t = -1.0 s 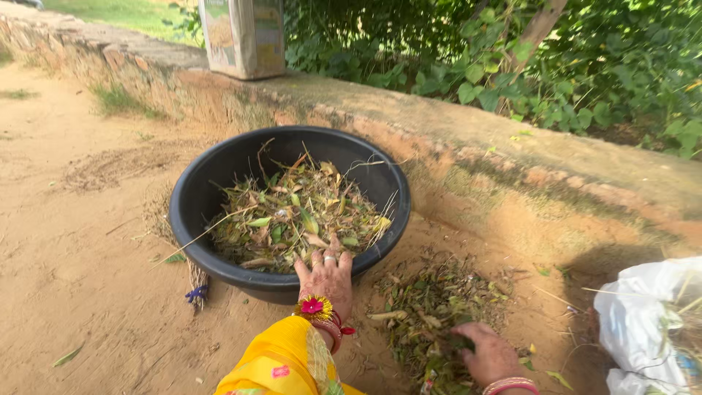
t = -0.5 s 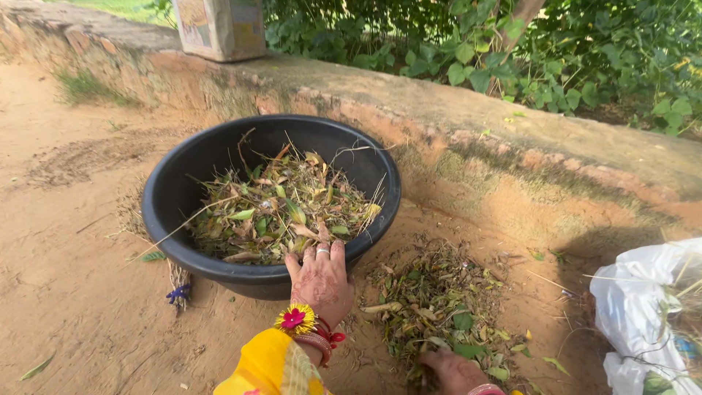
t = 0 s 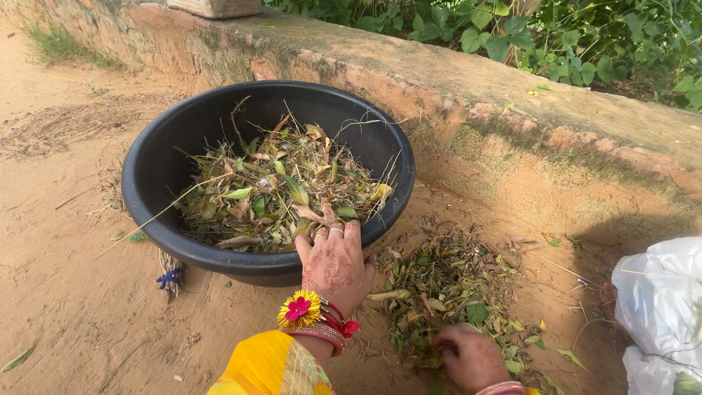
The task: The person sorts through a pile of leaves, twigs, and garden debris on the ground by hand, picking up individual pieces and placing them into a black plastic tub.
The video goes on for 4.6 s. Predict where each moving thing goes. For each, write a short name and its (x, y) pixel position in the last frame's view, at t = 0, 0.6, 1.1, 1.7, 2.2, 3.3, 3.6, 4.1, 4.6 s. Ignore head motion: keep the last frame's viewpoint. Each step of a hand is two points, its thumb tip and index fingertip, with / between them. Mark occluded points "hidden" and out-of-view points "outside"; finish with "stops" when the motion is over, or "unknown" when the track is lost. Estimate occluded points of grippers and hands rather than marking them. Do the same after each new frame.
handful of dry leaves: hidden hidden (454, 334) (435, 327) (453, 329) (377, 169) (309, 204) hidden hidden
right hand: (447, 352)/(436, 341) (431, 385)/(420, 355) (452, 346)/(456, 332) (428, 361)/(427, 318) (454, 335)/(451, 324) (389, 177)/(388, 169) (322, 194)/(319, 184) (426, 239)/(421, 237) (393, 287)/(394, 270)

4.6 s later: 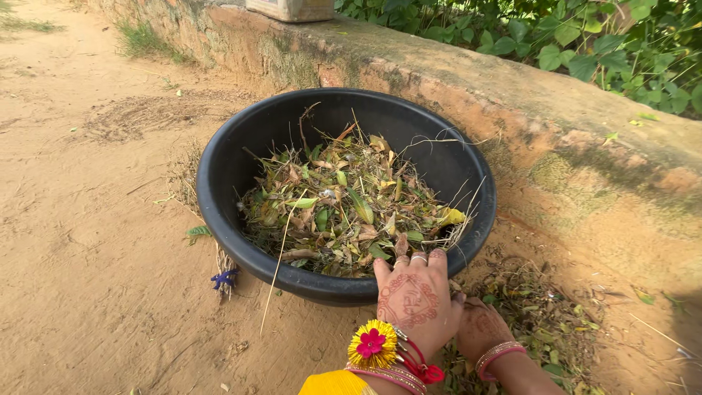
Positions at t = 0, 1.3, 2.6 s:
right hand: (455, 321)/(456, 302) outside/(493, 385) outside

